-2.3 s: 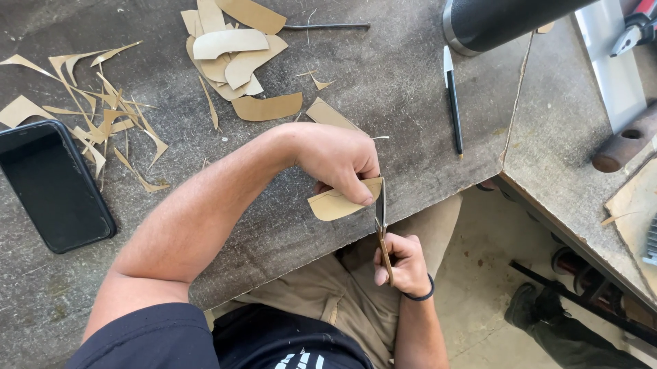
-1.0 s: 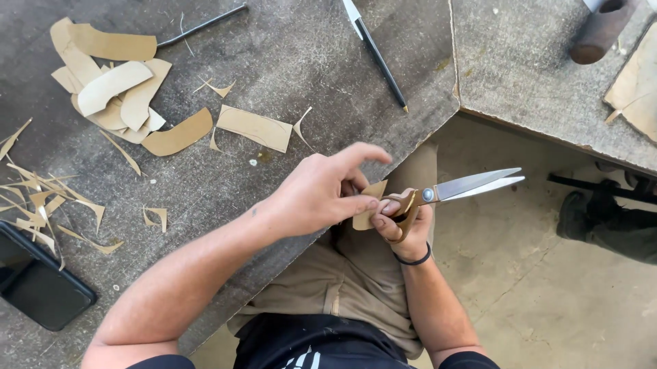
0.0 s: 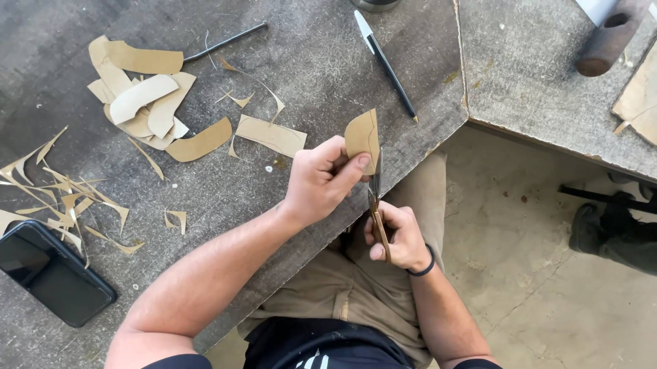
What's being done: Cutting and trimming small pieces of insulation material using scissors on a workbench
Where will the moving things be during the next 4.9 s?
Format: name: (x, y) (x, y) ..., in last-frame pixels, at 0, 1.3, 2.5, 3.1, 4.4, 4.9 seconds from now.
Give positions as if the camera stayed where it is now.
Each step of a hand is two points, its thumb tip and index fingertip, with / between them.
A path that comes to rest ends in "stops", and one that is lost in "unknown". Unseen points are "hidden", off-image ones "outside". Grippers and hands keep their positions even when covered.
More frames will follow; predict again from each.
brass-handled scissors: (375, 207) (376, 201) (385, 201) (390, 201) (391, 206) (391, 201)
tan insulation piece with rounded corner: (362, 141) (364, 138) (380, 166) (382, 176) (381, 184) (380, 189)
left hand: (365, 159)/(362, 166) (363, 154)/(360, 166) (377, 179)/(373, 191) (384, 186)/(380, 201) (394, 201)/(391, 221) (370, 164)/(363, 193)
right hand: (368, 260)/(366, 234) (369, 254)/(374, 236) (380, 256)/(374, 230) (395, 260)/(378, 233) (390, 260)/(381, 235) (395, 263)/(381, 238)

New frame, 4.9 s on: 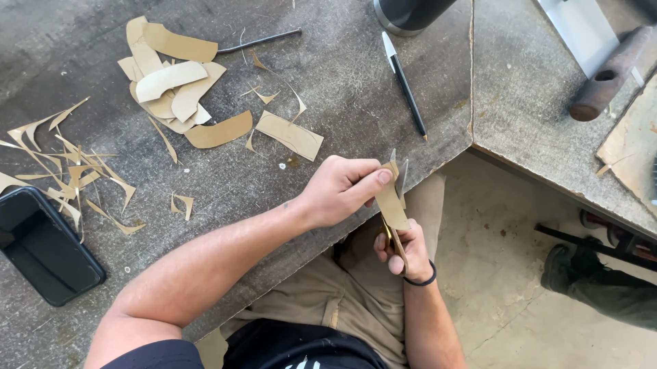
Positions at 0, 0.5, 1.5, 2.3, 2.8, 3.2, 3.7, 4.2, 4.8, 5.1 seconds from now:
brass-handled scissors: (394, 213) (393, 210) (391, 208) (380, 214) (380, 206) (399, 203) (390, 206) (479, 215) (245, 60) (231, 169)
tan insulation piece with rounded corner: (391, 198) (395, 195) (394, 194) (362, 202) (357, 197) (198, 126) (156, 83) stops
rectangular tan insulation piece: (289, 135) (289, 135) (289, 135) (289, 135) (289, 135) (289, 135) (289, 135) (312, 178) (236, 293) (245, 327)
curved brown insulation piece: (221, 132) (221, 132) (221, 132) (221, 132) (221, 132) (221, 132) (221, 132) (221, 132) (221, 132) (197, 163)
left hand: (388, 172)/(377, 199) (384, 171)/(379, 200) (379, 171)/(373, 195) (363, 178)/(340, 194) (360, 173)/(341, 191) (192, 136)/(190, 128) (279, 149)/(279, 122) (321, 233)/(314, 175) (233, 320)/(238, 312) (231, 364)/(243, 349)
right hand: (395, 273)/(380, 249) (392, 266)/(380, 246) (384, 262)/(378, 243) (373, 269)/(374, 250) (376, 263)/(375, 248) (403, 261)/(387, 241) (390, 258)/(381, 244) (470, 271)/(416, 222) (250, 141)/(245, 109) (201, 231)/(202, 197)

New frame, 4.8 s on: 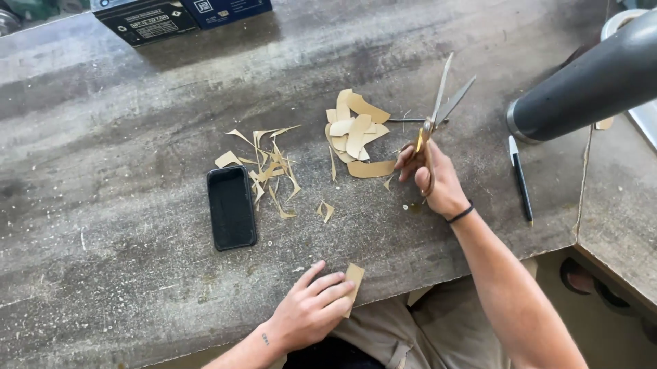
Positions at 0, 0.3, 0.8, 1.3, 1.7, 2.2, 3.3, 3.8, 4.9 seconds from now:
brass-handled scissors: (429, 127) (393, 190) (474, 217) (528, 310) (515, 292) (507, 284) (496, 277) stops
rectangular tan insulation piece: (351, 287) (359, 312) (304, 245) (325, 221) (340, 203) (380, 212) (332, 225) (375, 220) (342, 181)
curved brown insulation piece: (371, 169) (349, 184) (351, 139) stops
left hand: (345, 307)/(347, 303) (346, 334)/(350, 332) (316, 245)/(317, 247) (362, 178)/(355, 183) (359, 173)/(348, 182) (397, 195)/(392, 195) (327, 208)/(336, 212) (389, 185)/(377, 199) (321, 174)/(330, 172)
right hand: (420, 174)/(405, 157) (366, 223)/(357, 205) (437, 242)/(433, 229) (489, 319)/(480, 306) (481, 304)/(469, 295) (476, 298)/(465, 293) (470, 291)/(460, 287) stops

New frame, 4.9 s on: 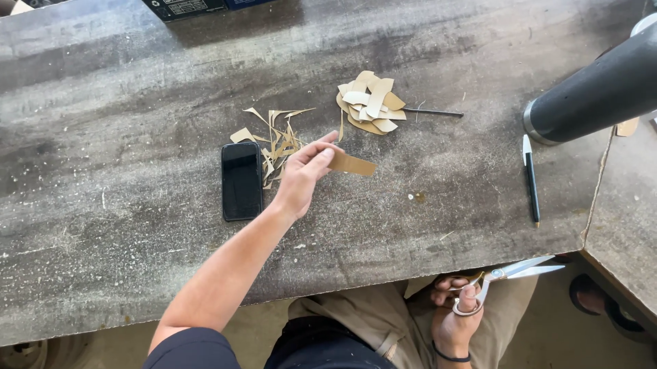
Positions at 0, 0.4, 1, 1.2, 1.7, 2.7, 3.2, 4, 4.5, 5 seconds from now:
brass-handled scissors: (495, 275) (495, 274) (570, 258) (550, 239) (531, 227) (506, 227) (418, 218) (425, 217) stops
rectangular tan insulation piece: (351, 164) (340, 151) (488, 239) (465, 240) (441, 201) (426, 217) (393, 172) (406, 178) stops
left hand: (331, 154)/(340, 152) (318, 145)/(326, 142) (464, 226)/(468, 233) (462, 229)/(467, 241) (428, 192)/(429, 174) (446, 219)/(445, 223) (414, 172)/(414, 179) (426, 180)/(422, 183) stops
right hand: (469, 286)/(457, 285) (469, 285)/(457, 285) (503, 264)/(503, 241) (480, 247)/(486, 245) (473, 233)/(477, 236) (448, 228)/(461, 232) (410, 254)/(407, 248) (416, 251)/(409, 244) (417, 252)/(409, 244) (415, 254)/(412, 248)

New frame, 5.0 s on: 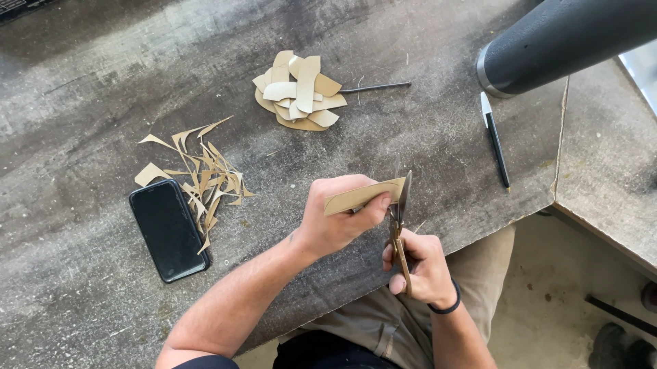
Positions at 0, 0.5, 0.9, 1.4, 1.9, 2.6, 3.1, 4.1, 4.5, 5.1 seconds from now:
brass-handled scissors: (397, 228) (398, 226) (397, 226) (393, 231) (389, 236) (386, 241) (384, 239) (394, 236) (395, 234) (401, 234)
rectangular tan insulation piece: (364, 196) (362, 193) (358, 193) (348, 194) (340, 192) (329, 190) (328, 190) (367, 197) (368, 198) (380, 212)
left hand: (387, 196)/(386, 200) (385, 196)/(387, 199) (382, 198)/(381, 205) (370, 202)/(359, 214) (356, 208)/(350, 218) (348, 212)/(347, 222) (343, 215)/(348, 222) (364, 192)/(375, 194) (368, 193)/(379, 192) (379, 208)/(381, 221)
right hand: (395, 288)/(389, 263) (394, 290)/(393, 268) (393, 289)/(393, 269) (390, 292)/(394, 272) (386, 294)/(393, 273) (389, 301)/(394, 278) (387, 301)/(393, 279) (393, 301)/(393, 275) (390, 299)/(392, 275) (398, 301)/(394, 275)

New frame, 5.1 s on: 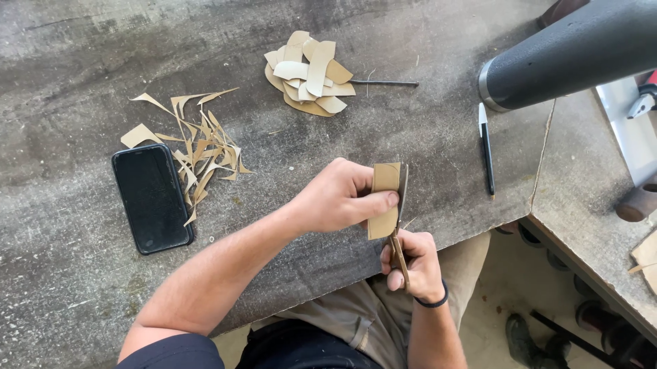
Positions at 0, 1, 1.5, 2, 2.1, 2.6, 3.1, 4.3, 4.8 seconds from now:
brass-handled scissors: (397, 225) (396, 225) (403, 225) (398, 226) (396, 226) (391, 228) (386, 230) (379, 233) (441, 219)
rectangular tan insulation piece: (384, 200) (384, 199) (390, 212) (382, 211) (377, 212) (361, 212) (345, 213) (327, 213) (376, 251)
left hand: (383, 195)/(383, 208) (386, 198)/(378, 214) (395, 208)/(384, 223) (387, 211)/(375, 222) (381, 213)/(370, 224) (369, 218)/(369, 235) (349, 216)/(337, 225) (329, 216)/(313, 222) (354, 255)/(361, 255)
right hand: (390, 289)/(384, 265) (384, 282)/(384, 263) (393, 288)/(384, 261) (388, 288)/(384, 263) (388, 288)/(383, 264) (382, 290)/(383, 267) (380, 292)/(381, 267) (379, 290)/(382, 269) (388, 249)/(400, 236)

